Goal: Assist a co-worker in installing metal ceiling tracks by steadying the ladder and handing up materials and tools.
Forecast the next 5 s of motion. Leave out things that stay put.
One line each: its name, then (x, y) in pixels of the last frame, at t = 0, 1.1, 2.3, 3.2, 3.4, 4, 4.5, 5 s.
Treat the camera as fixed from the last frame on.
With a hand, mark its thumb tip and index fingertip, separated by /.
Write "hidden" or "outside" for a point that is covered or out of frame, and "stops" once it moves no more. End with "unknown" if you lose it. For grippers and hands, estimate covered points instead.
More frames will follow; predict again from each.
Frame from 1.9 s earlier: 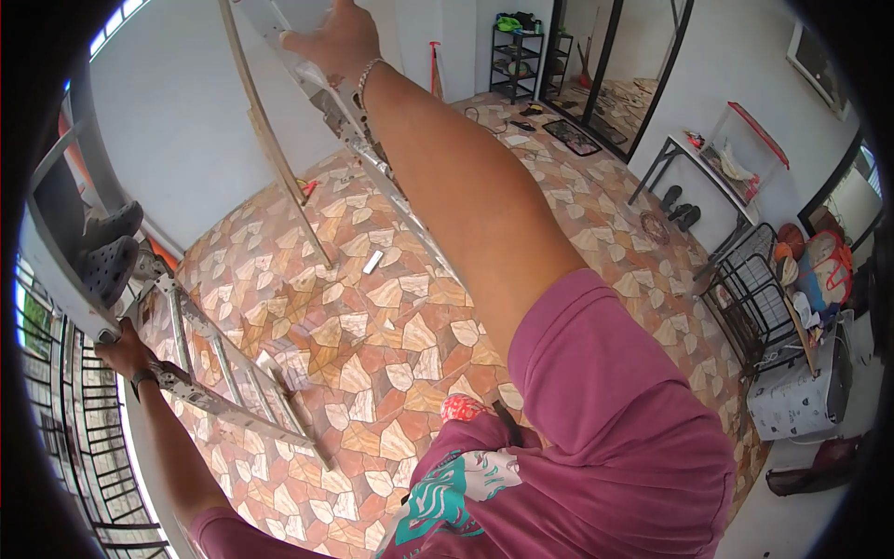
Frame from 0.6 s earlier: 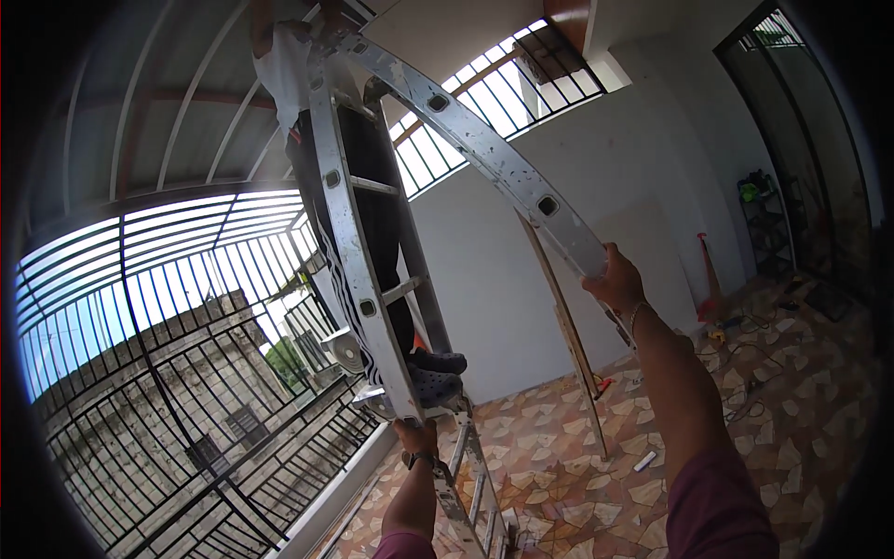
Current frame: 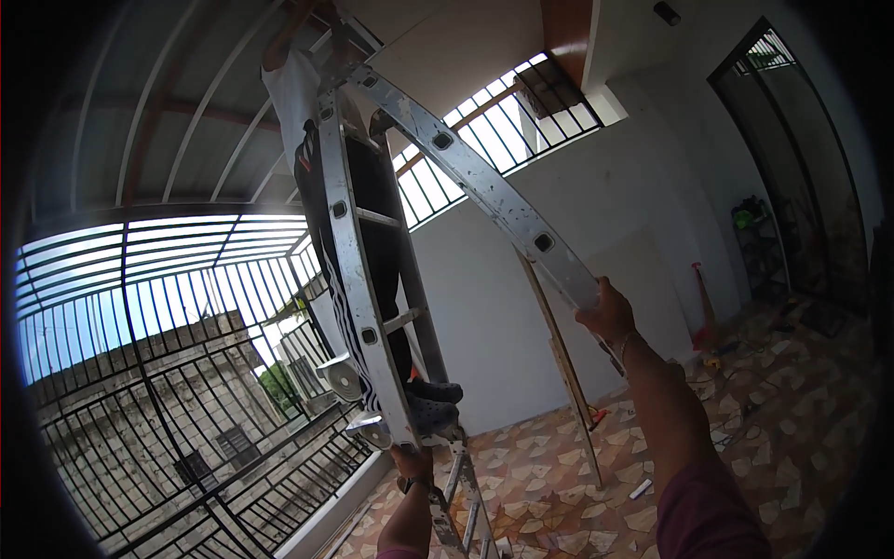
left hand: (423, 445)/(399, 441) (425, 448)/(402, 444) (427, 447)/(400, 442) (425, 446)/(401, 442) (417, 431)/(396, 427) (418, 423)/(392, 419) stops

